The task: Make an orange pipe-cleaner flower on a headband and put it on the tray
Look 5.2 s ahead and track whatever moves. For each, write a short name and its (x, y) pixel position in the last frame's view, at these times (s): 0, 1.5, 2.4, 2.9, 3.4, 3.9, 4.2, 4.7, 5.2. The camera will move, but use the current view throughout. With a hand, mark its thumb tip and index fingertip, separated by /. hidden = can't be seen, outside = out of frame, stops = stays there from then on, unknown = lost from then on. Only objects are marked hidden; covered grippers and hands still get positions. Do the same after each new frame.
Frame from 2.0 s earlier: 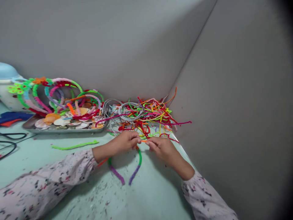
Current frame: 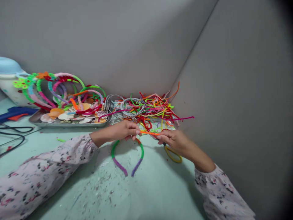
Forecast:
orange pipe cleaner: (146, 133) (148, 135) (140, 126) (136, 126) (134, 130) (133, 131) (133, 131) (145, 152) (146, 158)
left hand: (143, 133)/(138, 138) (143, 137)/(141, 140) (130, 133)/(132, 130) (130, 133)/(132, 129) (132, 135)/(135, 132) (133, 135)/(134, 132) (133, 135)/(134, 133) (134, 135)/(133, 136) (135, 139)/(135, 140)
right hand: (158, 137)/(158, 144) (149, 138)/(147, 130) (144, 130)/(141, 128) (140, 132)/(137, 132) (137, 136)/(131, 135) (136, 139)/(130, 138) (136, 139)/(131, 140) (140, 133)/(135, 130) (138, 134)/(136, 134)

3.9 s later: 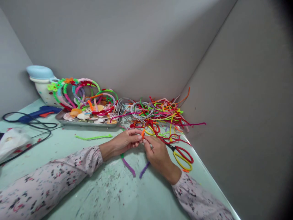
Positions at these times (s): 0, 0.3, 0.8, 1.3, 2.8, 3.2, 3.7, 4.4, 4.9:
orange pipe cleaner: (143, 134) (143, 134) (154, 156) (155, 162) (157, 168) (153, 176) (149, 180) (150, 182) (140, 183)
left hand: (143, 138)/(144, 135) (143, 137)/(144, 136) (144, 138)/(143, 139) (145, 142)/(145, 143) (144, 149)/(143, 151) (142, 149)/(141, 148) (142, 142)/(142, 145) (144, 147)/(141, 150) (143, 145)/(141, 146)
right hand: (146, 142)/(140, 140) (146, 142)/(141, 142) (150, 136)/(145, 133) (148, 137)/(145, 137) (148, 145)/(145, 146) (148, 146)/(141, 148) (148, 138)/(149, 142) (148, 148)/(146, 150) (147, 142)/(146, 139)

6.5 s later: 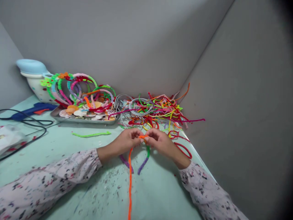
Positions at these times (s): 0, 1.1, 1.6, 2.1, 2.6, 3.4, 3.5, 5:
orange pipe cleaner: (131, 174) (146, 176) (162, 176) (165, 174) (169, 176) (160, 175) (159, 175) (156, 175)
left hand: (145, 140)/(144, 139) (142, 137)/(143, 140) (141, 141)/(140, 143) (140, 142)/(140, 145) (141, 143)/(141, 145) (142, 138)/(142, 137) stops
right hand: (146, 139)/(145, 139) (142, 142)/(141, 137) (146, 141)/(143, 137) (145, 139)/(141, 136) (146, 139)/(144, 141) (144, 139)/(142, 139) (143, 140)/(142, 140) (146, 143)/(140, 141)

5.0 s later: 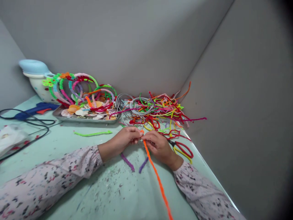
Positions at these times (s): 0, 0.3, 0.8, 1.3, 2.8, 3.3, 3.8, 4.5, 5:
orange pipe cleaner: (157, 173) (148, 171) (124, 115) (123, 131) (128, 123) (121, 119) (120, 122) (117, 125) (116, 130)
left hand: (142, 136)/(142, 137) (144, 134)/(142, 137) (145, 136)/(144, 138) (147, 139)/(146, 140) (144, 137)/(143, 138) stops
right hand: (147, 142)/(141, 139) (147, 142)/(141, 139) (145, 143)/(143, 142) (147, 142)/(148, 142) (147, 138)/(146, 136) (148, 137)/(148, 141) (149, 136)/(147, 139) (149, 138)/(149, 142) (148, 139)/(147, 141)

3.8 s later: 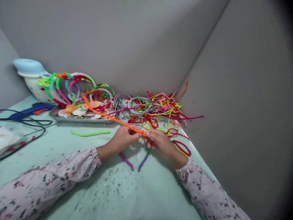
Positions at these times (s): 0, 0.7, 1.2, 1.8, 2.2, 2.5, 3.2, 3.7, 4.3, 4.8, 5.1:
orange pipe cleaner: (118, 121) (115, 124) (114, 129) (113, 128) (115, 128) (110, 147) (127, 171) (121, 163) (124, 161) (148, 167) (162, 161)
left hand: (141, 135)/(142, 136) (142, 137)/(143, 137) (141, 136)/(143, 137) (142, 138)/(144, 139) (142, 135)/(144, 135) (143, 134)/(147, 134) (144, 139)/(146, 137) (143, 135)/(144, 138) (143, 131)/(143, 132) (143, 129)/(146, 133) (142, 127)/(141, 133)
right hand: (147, 135)/(145, 138) (147, 137)/(147, 141) (146, 138)/(145, 140) (147, 139)/(148, 143) (147, 137)/(146, 139) (150, 134)/(149, 138) (147, 136)/(148, 140) (146, 135)/(146, 138) (138, 138)/(138, 141) (141, 140)/(142, 140) (147, 138)/(146, 139)

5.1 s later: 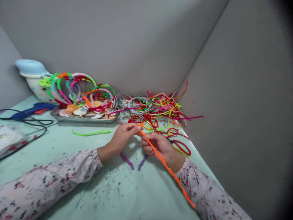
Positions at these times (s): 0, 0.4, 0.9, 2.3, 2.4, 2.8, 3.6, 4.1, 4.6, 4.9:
orange pipe cleaner: (162, 160) (157, 154) (158, 160) (154, 160) (155, 159) (152, 160) (131, 154) (139, 157) (127, 152) (129, 153)
left hand: (142, 127)/(141, 132) (142, 130)/(142, 136) (146, 138)/(144, 143) (143, 132)/(145, 134) (143, 132)/(145, 134) (143, 131)/(143, 135) (143, 134)/(144, 136) (145, 135)/(143, 137) (144, 133)/(142, 135) (145, 137)/(144, 137)
right hand: (147, 138)/(146, 138) (149, 135)/(148, 137) (148, 134)/(146, 138) (145, 136)/(144, 141) (145, 136)/(146, 141) (145, 136)/(146, 141) (147, 130)/(146, 131) (148, 130)/(147, 131) (145, 132)/(145, 131) (147, 135)/(145, 135)

